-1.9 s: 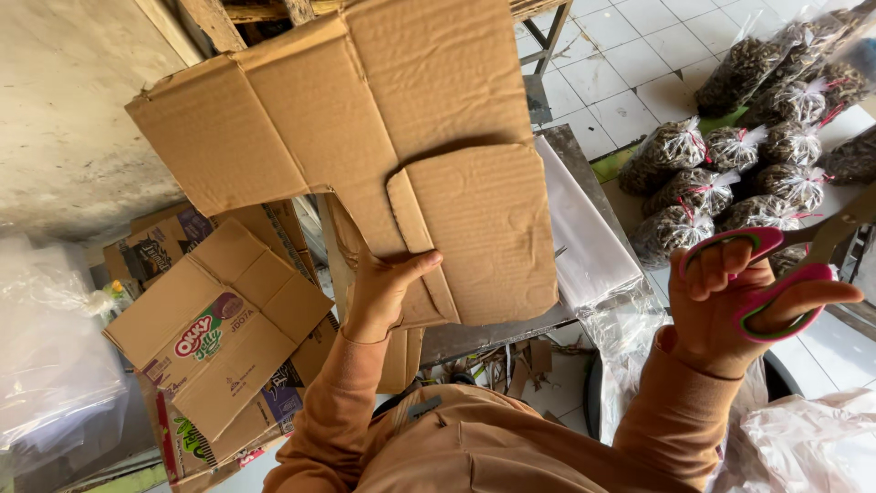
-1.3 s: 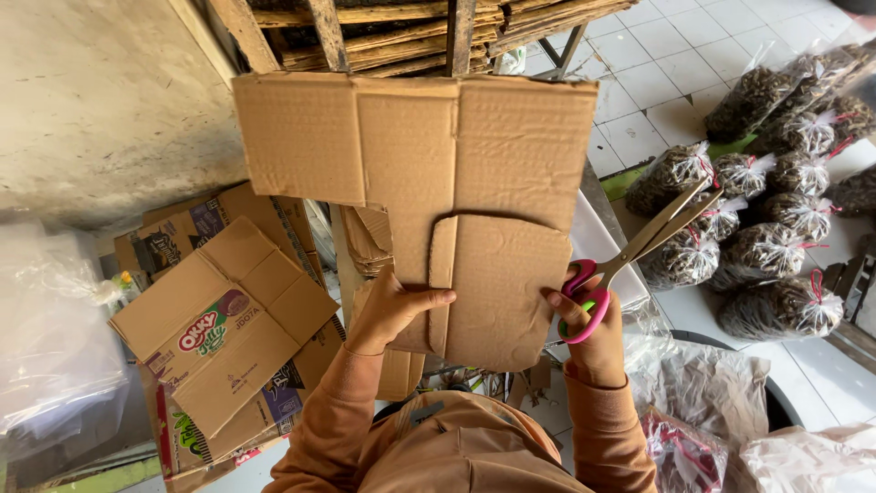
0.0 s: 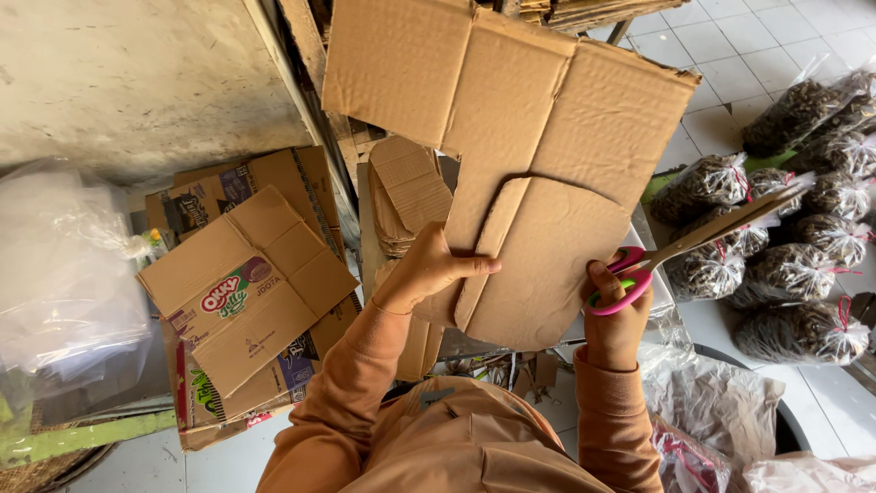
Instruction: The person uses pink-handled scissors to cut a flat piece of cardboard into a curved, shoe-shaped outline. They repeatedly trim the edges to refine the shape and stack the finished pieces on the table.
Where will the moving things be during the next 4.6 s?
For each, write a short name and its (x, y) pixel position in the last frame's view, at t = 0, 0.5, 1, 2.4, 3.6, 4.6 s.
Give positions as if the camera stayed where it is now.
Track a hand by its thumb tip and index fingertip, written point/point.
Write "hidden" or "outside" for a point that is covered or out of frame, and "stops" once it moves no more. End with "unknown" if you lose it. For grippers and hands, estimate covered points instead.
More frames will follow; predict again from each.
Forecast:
pink-handled scissors: (657, 256) (633, 227) (581, 211) (592, 227) (532, 285) (571, 315)
L-shaped cardboard sheet: (517, 137) (539, 90) (482, 95) (497, 96) (470, 114) (529, 141)
rounded cardboard template with matching cutout: (539, 262) (526, 209) (479, 209) (474, 225) (453, 243) (473, 263)
left hand: (495, 270)/(474, 263) (469, 310)/(461, 259) (427, 278)/(392, 251) (426, 292)/(392, 259) (403, 302)/(371, 262) (412, 307)/(382, 267)
right hand: (597, 269)/(609, 260) (576, 228)/(589, 212) (525, 226)/(534, 203) (527, 240)/(537, 239) (534, 334)/(501, 305) (552, 351)/(550, 333)

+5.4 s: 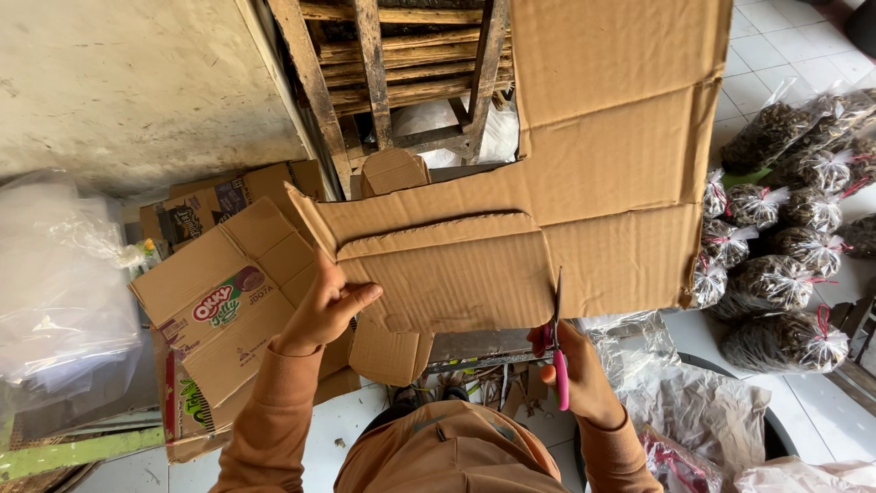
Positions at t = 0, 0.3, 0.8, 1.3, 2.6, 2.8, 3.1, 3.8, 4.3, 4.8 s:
pink-handled scissors: (556, 340) (549, 333) (544, 343) (548, 359) (572, 347) (563, 355) (558, 345) (550, 346) (540, 358) (521, 360)
L-shaped cardboard sheet: (589, 178) (588, 179) (596, 190) (617, 210) (637, 229) (640, 236) (654, 248) (671, 291) (654, 308) (592, 313)
rounded cardboard template with matching cutout: (446, 274) (441, 273) (439, 288) (440, 303) (465, 327) (451, 328) (444, 327) (420, 302) (401, 298) (401, 298)
left hand: (372, 285)/(332, 222) (366, 280)/(326, 212) (361, 287)/(322, 213) (357, 292)/(322, 216) (396, 306)/(380, 228) (381, 307)/(372, 228) (368, 307)/(346, 230) (349, 275)/(347, 186) (347, 267)/(353, 204) (369, 257)/(390, 186)
right hand: (544, 372)/(537, 344) (527, 361)/(538, 350) (519, 355)/(530, 352) (532, 379)/(534, 350) (564, 383)/(541, 340) (561, 395)/(547, 364) (548, 378)/(550, 372) (547, 368)/(547, 371) (540, 379)/(542, 375) (509, 390)/(523, 380)

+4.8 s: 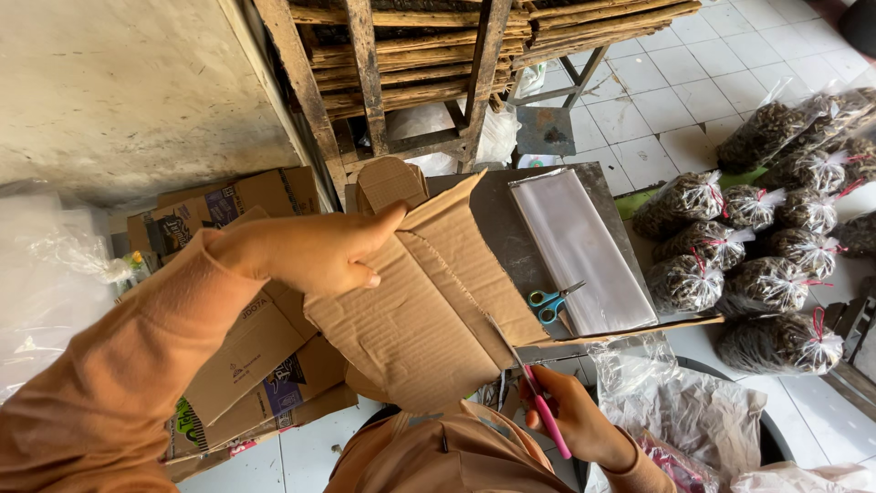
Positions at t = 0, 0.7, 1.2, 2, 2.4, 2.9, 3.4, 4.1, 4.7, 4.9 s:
pink-handled scissors: (528, 381) (542, 410) (544, 420) (539, 402) (545, 401) (543, 392) (542, 383) (533, 350) (550, 280) (539, 316)
L-shaped cardboard sheet: (602, 337) (601, 370) (599, 380) (570, 360) (564, 354) (573, 355) (595, 391) (574, 360) (514, 382) (514, 382)
rounded cardboard template with matching cutout: (407, 323) (429, 341) (443, 354) (448, 364) (459, 355) (463, 344) (465, 359) (462, 349) (457, 279) (465, 302)
left hand: (373, 283)/(393, 208) (407, 288)/(439, 217) (427, 301)/(459, 233) (430, 310)/(471, 228) (443, 297)/(443, 248) (450, 358)/(450, 346) (453, 375)/(453, 369) (449, 366)/(443, 369) (448, 295)/(445, 281) (445, 316)/(443, 294)
right hand: (516, 412)/(531, 401) (531, 418)/(529, 422) (526, 421)/(528, 425) (521, 406)/(522, 413) (526, 408)/(522, 411) (522, 402)/(512, 397) (530, 410)/(513, 393) (522, 368)/(512, 375) (539, 302)/(524, 303) (522, 338)/(525, 326)

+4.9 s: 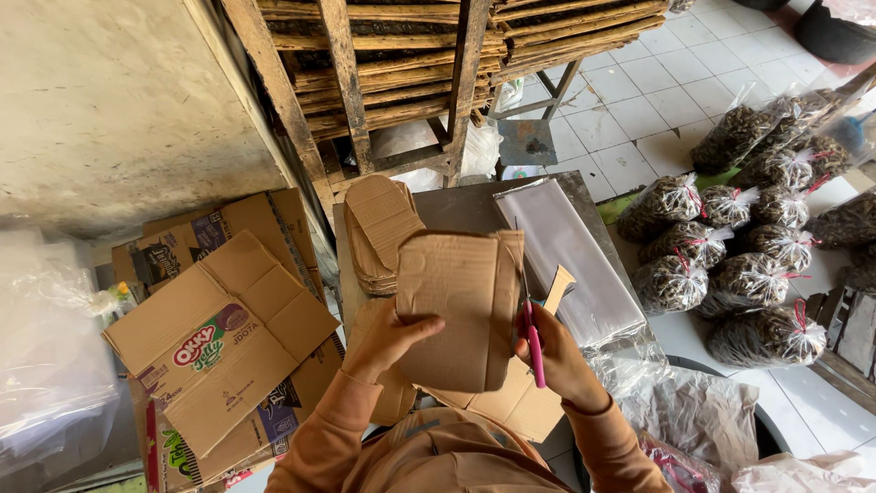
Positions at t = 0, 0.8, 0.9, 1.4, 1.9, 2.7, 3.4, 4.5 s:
pink-handled scissors: (530, 319) (537, 334) (536, 330) (530, 332) (583, 306) (513, 365) (509, 377) (522, 358)
L-shaped cardboard sheet: (506, 394) (506, 394) (506, 394) (506, 394) (530, 324) (532, 272) stops
rounded cardboard template with matching cutout: (457, 310) (438, 326) (436, 322) (365, 285) (376, 281) (421, 311) (423, 328) (444, 365)
left hand: (438, 325)/(435, 302) (414, 337)/(422, 307) (417, 335)/(416, 313) (354, 299)/(352, 289) (367, 299)/(365, 294) (409, 326)/(409, 317) (414, 344)/(404, 312) (430, 379)/(428, 364)
right hand: (514, 342)/(517, 330) (526, 370)/(537, 356) (523, 363)/(535, 357) (522, 369)/(544, 345) (565, 325)/(570, 317) (496, 389)/(506, 361) (485, 396)/(505, 387) (518, 396)/(498, 372)

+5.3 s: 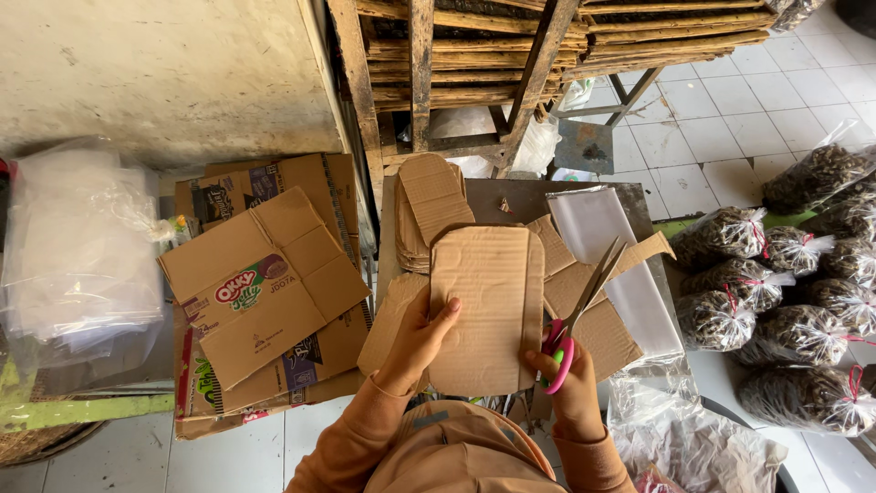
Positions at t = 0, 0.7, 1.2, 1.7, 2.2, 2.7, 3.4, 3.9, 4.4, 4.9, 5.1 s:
pink-handled scissors: (571, 323) (582, 323) (580, 322) (591, 315) (605, 284) (608, 283) (602, 308) (601, 343) (594, 359) (618, 338) (618, 345)
rounded cardboard template with matching cutout: (485, 310) (490, 300) (503, 297) (504, 287) (516, 252) (509, 249) (505, 269) (484, 289) (480, 299) (481, 303) (479, 315)
left hand: (461, 301)/(461, 292) (462, 311)/(461, 286) (463, 302)/(467, 288) (470, 300)/(469, 266) (473, 308)/(470, 249) (471, 287)/(468, 246) (445, 260)/(454, 238) (429, 251)/(443, 240) (433, 268)/(435, 234) (450, 280)/(445, 252) (447, 287)/(442, 255)
right hand: (533, 354)/(539, 335) (535, 342)/(545, 333) (535, 338)/(542, 329) (542, 328)/(550, 320) (559, 299)/(565, 290) (551, 298)/(564, 289) (543, 316)/(555, 305) (526, 341)/(542, 336) (519, 353)/(537, 349) (567, 359)/(566, 340) (575, 381)/(577, 344)

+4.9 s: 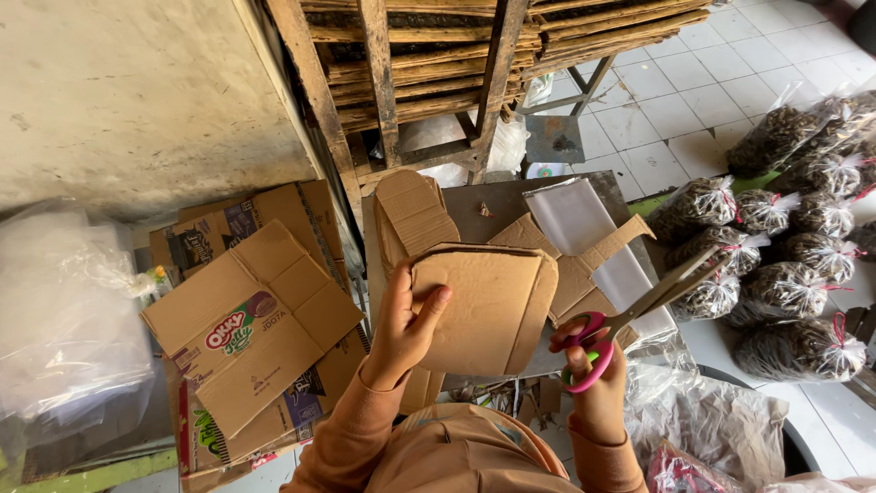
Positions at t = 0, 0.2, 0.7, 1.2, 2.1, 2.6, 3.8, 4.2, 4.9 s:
pink-handled scissors: (619, 323) (620, 331) (634, 369) (612, 345) (583, 345) (596, 351) (595, 371) (573, 375) (570, 398)
rounded cardboard template with matching cutout: (482, 310) (482, 321) (484, 347) (468, 352) (462, 366) (468, 370) (468, 387) (458, 373) (461, 378)
left hand: (448, 291)/(439, 265) (446, 299)/(436, 268) (444, 316)/(433, 290) (428, 314)/(418, 294) (424, 324)/(416, 297) (433, 336)/(419, 307) (433, 355)/(420, 330) (425, 357)/(407, 328) (436, 363)/(420, 327)
right hand: (573, 351)/(568, 332) (584, 372)/(580, 335) (554, 374)/(571, 355) (549, 376)/(548, 353) (529, 395)/(507, 350) (538, 399)/(516, 355) (541, 419)/(524, 378) (558, 423)/(575, 369) (564, 446)/(605, 408)

